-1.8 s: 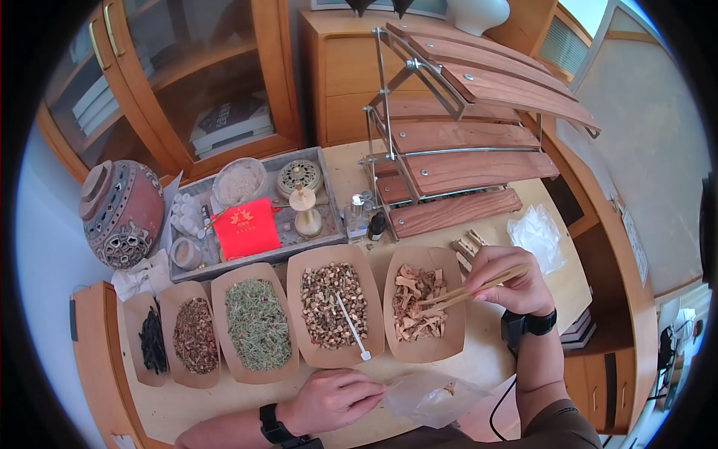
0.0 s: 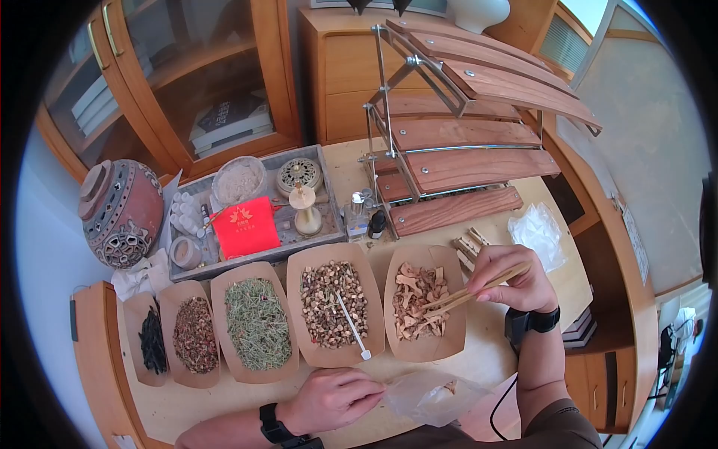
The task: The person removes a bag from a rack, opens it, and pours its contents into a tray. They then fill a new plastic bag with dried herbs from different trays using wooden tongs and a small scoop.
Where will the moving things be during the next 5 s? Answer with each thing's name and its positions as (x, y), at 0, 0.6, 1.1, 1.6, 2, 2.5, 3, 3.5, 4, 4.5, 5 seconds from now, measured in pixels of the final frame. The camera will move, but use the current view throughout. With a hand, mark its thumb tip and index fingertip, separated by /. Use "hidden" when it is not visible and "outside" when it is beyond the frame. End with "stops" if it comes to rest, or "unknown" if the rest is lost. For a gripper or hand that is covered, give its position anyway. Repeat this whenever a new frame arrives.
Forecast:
wooden tongs: (473, 290) (477, 290) (480, 290) (481, 291) (479, 293) (480, 292) (492, 286) (486, 286) (481, 286) (481, 279) (521, 325)
translucent sachet bag: (433, 398) (433, 397) (434, 398) (434, 398) (434, 397) (433, 399) (425, 393) (428, 382) stops
right hand: (476, 302)/(474, 290) (479, 303)/(477, 290) (484, 301)/(482, 289) (484, 302)/(482, 290) (484, 302)/(482, 291) (484, 301)/(482, 290) (491, 297)/(489, 289) (484, 298)/(482, 287) (481, 297)/(476, 285) (481, 287)/(480, 276) (537, 337)/(529, 322)

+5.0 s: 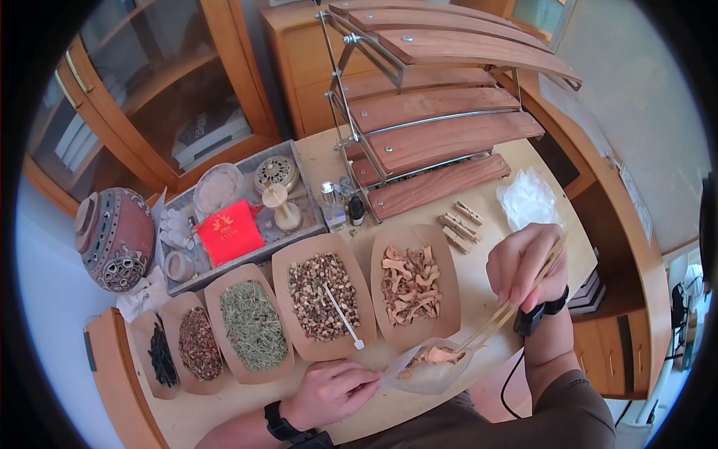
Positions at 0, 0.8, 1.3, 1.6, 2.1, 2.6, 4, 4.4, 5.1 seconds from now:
wooden tongs: (510, 303) (457, 278) (456, 272) (459, 268) (451, 276) (451, 269) (450, 283) (457, 270) (463, 264)
right hand: (529, 315)/(519, 298) (464, 290)/(456, 279) (461, 284)/(453, 273) (464, 280)/(457, 268) (457, 291)/(448, 280) (456, 279)/(449, 268) (457, 298)/(451, 287) (463, 283)/(455, 271) (468, 274)/(462, 262)

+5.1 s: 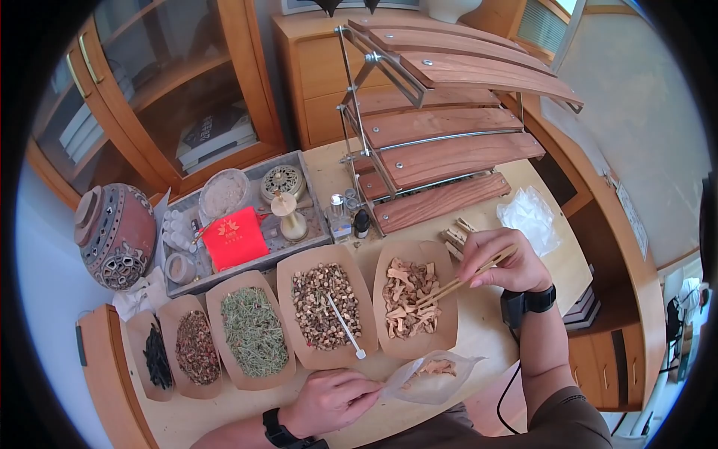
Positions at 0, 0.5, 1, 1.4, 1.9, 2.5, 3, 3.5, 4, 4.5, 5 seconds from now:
wooden tongs: (464, 278) (467, 278) (501, 319) (475, 277) (446, 300) (446, 303) (450, 293) (453, 291) (453, 290) (440, 299) (447, 295)
right hand: (469, 288)/(464, 276) (476, 286)/(473, 273) (525, 321)/(513, 312) (482, 287)/(479, 276) (453, 313)/(444, 302) (452, 315)/(445, 304) (456, 304)/(451, 291) (457, 302)/(453, 291) (455, 304)/(450, 290) (445, 312)/(437, 301) (451, 307)/(445, 296)

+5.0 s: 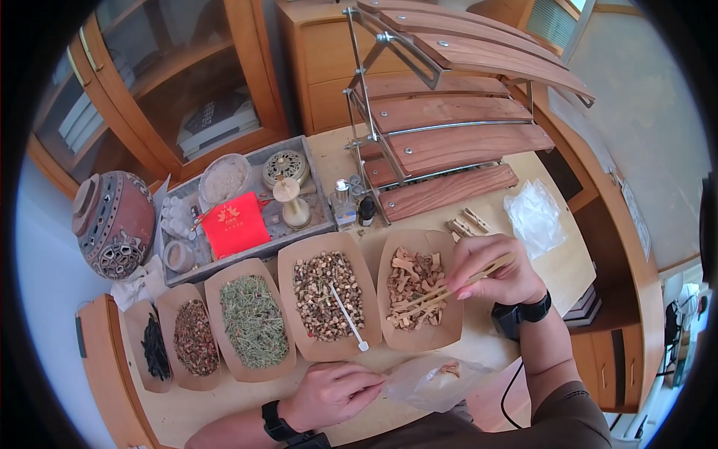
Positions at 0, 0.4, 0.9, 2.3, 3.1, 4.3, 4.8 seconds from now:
wooden tongs: (454, 287) (446, 297) (469, 286) (461, 246) (457, 265) stops
right hand: (458, 300)/(452, 288) (450, 308)/(443, 297) (474, 297)/(472, 286) (460, 253)/(458, 242) (460, 277)/(458, 264) (457, 281)/(452, 268) (456, 277)/(452, 261)

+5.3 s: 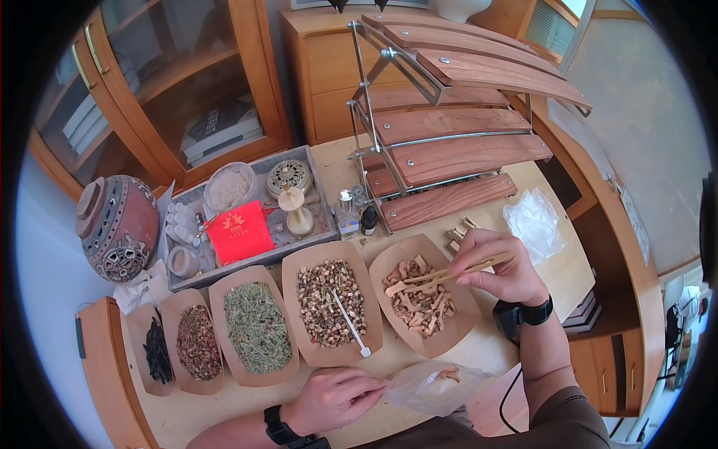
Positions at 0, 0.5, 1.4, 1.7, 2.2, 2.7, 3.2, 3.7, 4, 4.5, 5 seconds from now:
wooden tongs: (457, 273) (461, 274) (458, 269) (461, 264) (461, 269) (485, 266) (510, 321) (468, 288) (459, 281) (463, 249) (478, 281)
right hand: (458, 284)/(454, 271) (462, 285)/(459, 274) (458, 283)/(456, 268) (461, 275)/(459, 262) (464, 280)/(461, 267) (499, 267)/(496, 257) (533, 326)/(520, 314) (473, 296)/(469, 286) (460, 295)/(454, 284) (461, 257)/(459, 246) (479, 293)/(473, 280)

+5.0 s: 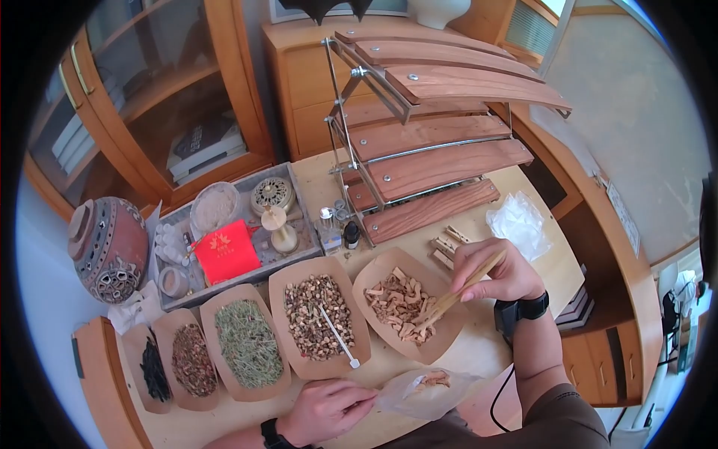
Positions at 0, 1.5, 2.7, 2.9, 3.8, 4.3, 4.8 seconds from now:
wooden tongs: (461, 290) (458, 267) (458, 270) (460, 267) (457, 263) (461, 273) (458, 270)
right hand: (462, 302)/(456, 289) (457, 280)/(454, 270) (459, 284)/(452, 275) (460, 278)/(455, 268) (456, 271)/(449, 261) (462, 282)/(456, 274) (460, 282)/(454, 270)

